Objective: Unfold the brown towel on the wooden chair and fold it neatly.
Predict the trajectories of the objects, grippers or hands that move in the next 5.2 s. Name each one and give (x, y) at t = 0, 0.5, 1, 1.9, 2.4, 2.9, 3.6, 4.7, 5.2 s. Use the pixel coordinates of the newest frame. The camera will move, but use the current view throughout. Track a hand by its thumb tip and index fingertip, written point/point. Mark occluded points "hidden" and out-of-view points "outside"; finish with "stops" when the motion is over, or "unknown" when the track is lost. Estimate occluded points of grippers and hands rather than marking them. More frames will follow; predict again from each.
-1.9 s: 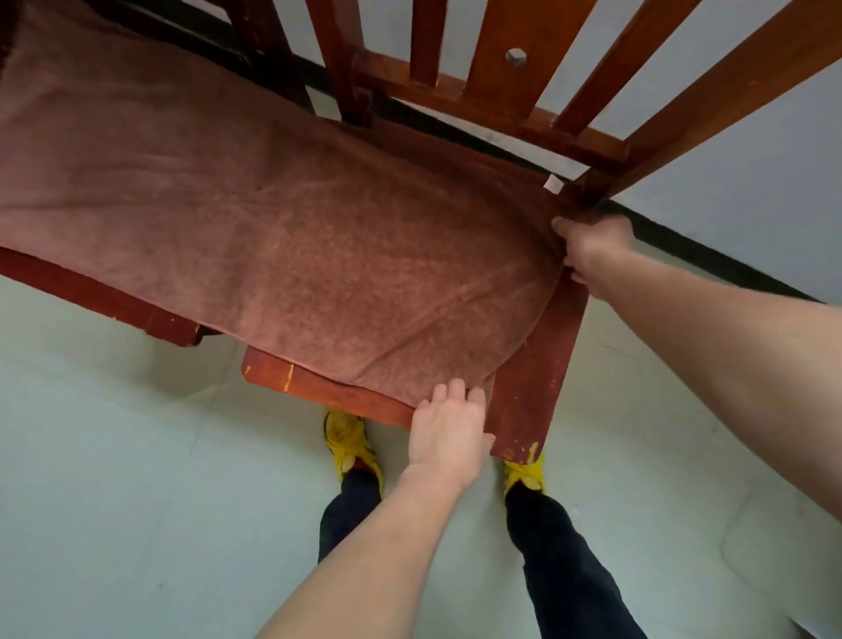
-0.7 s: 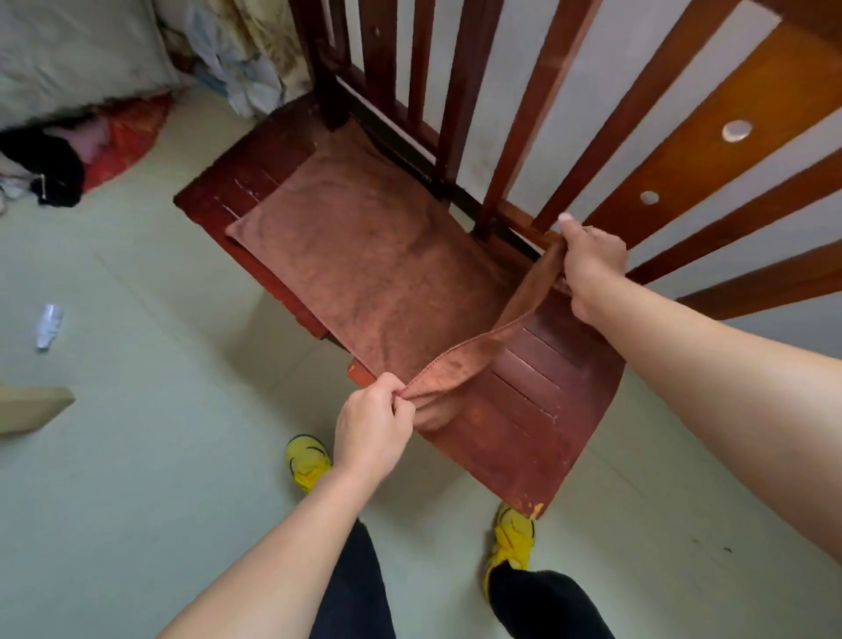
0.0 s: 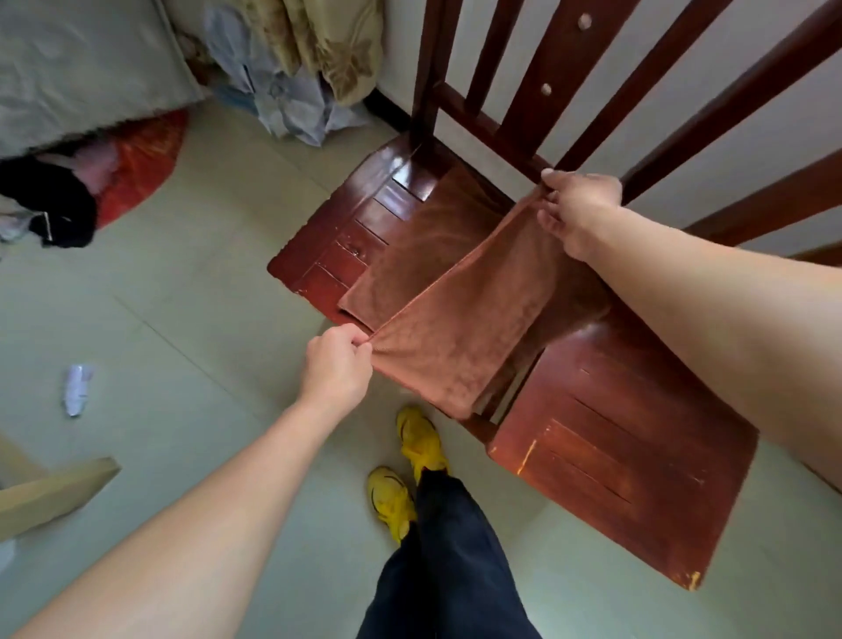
brown towel: (474, 296) (439, 281) (440, 268) (395, 249) (425, 257) (430, 261) (434, 269) (465, 293) (425, 247)
left hand: (364, 344)/(372, 350) (340, 291)/(342, 295) (334, 288)/(333, 289) (300, 232)/(291, 225) (363, 264)/(365, 253) (415, 339)/(417, 323) (448, 404)/(437, 409) (434, 416)/(436, 414) (333, 295)/(336, 299)
right hand: (550, 180)/(547, 181) (455, 164)/(457, 165) (448, 167)/(443, 164) (430, 169)/(443, 155) (562, 285)/(573, 278) (570, 267)/(573, 273) (557, 289)/(565, 295) (601, 277)/(602, 281) (509, 164)/(510, 173)

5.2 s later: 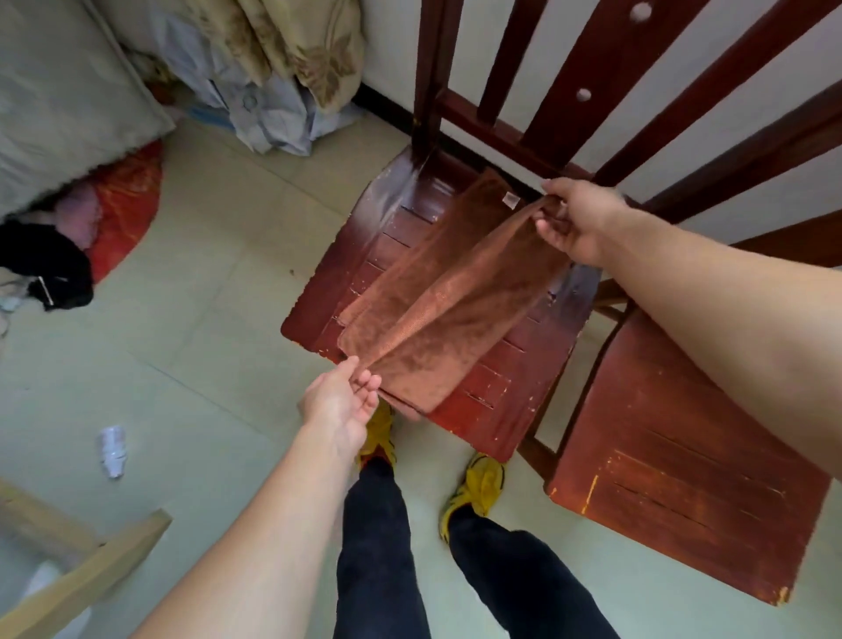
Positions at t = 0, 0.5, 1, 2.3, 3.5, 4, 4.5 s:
brown towel: (454, 296) (433, 286) (450, 279) (467, 355) (469, 313) (472, 310) (482, 307)
left hand: (360, 364)/(363, 367) (354, 304)/(358, 299) (378, 300)/(371, 286) (382, 399)/(396, 391) (450, 277)/(472, 269) (414, 369)/(443, 317) (429, 319)/(432, 313)
right hand: (540, 185)/(542, 193) (472, 200)/(468, 199) (503, 244)/(501, 239) (515, 438)/(504, 429) (514, 284)/(508, 276) (520, 325)/(532, 330) (517, 330)/(517, 337)

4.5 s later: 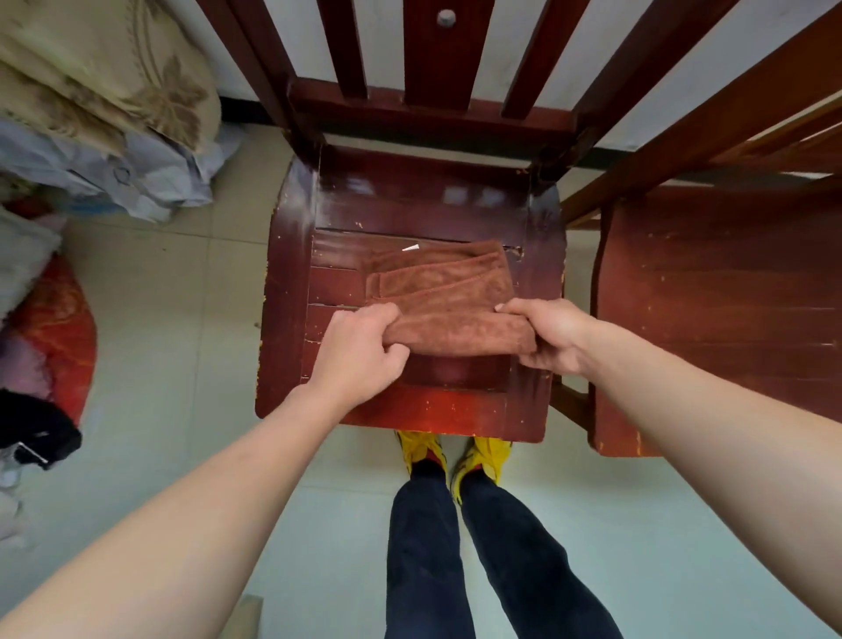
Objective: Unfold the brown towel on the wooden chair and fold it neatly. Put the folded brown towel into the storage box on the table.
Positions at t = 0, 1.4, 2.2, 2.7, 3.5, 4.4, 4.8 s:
brown towel: (447, 303) (428, 297) (434, 294) (470, 353) outside hidden hidden
left hand: (396, 345)/(398, 335) (378, 300)/(383, 284) (403, 293)/(387, 260) (445, 353)/(440, 326) outside unknown
right hand: (494, 310)/(498, 317) (441, 280)/(442, 277) (454, 273)/(453, 240) (484, 353)/(492, 312) outside unknown

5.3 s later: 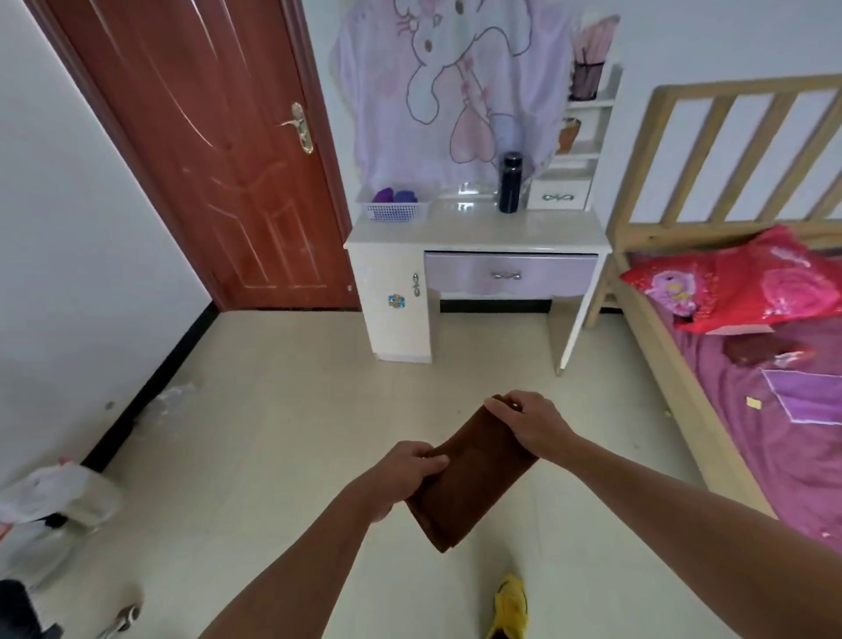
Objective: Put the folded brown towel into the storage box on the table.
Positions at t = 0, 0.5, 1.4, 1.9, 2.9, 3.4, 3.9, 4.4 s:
brown towel: (474, 472) (433, 292) (403, 183) (415, 180) (418, 191) (416, 190) (411, 180) (409, 187)
left hand: (446, 460)/(449, 471) (414, 295)/(418, 303) (393, 187)/(395, 189) (404, 190)/(405, 187) (413, 197)/(412, 208) (400, 194)/(400, 204) (361, 213)/(361, 210) (355, 216)/(360, 209)
right hand: (487, 397)/(497, 419) (448, 260)/(453, 272) (410, 169)/(414, 175) (417, 172)/(422, 175) (418, 196)/(411, 191) (415, 186)/(414, 186) (404, 195)/(408, 201) (392, 202)/(396, 207)

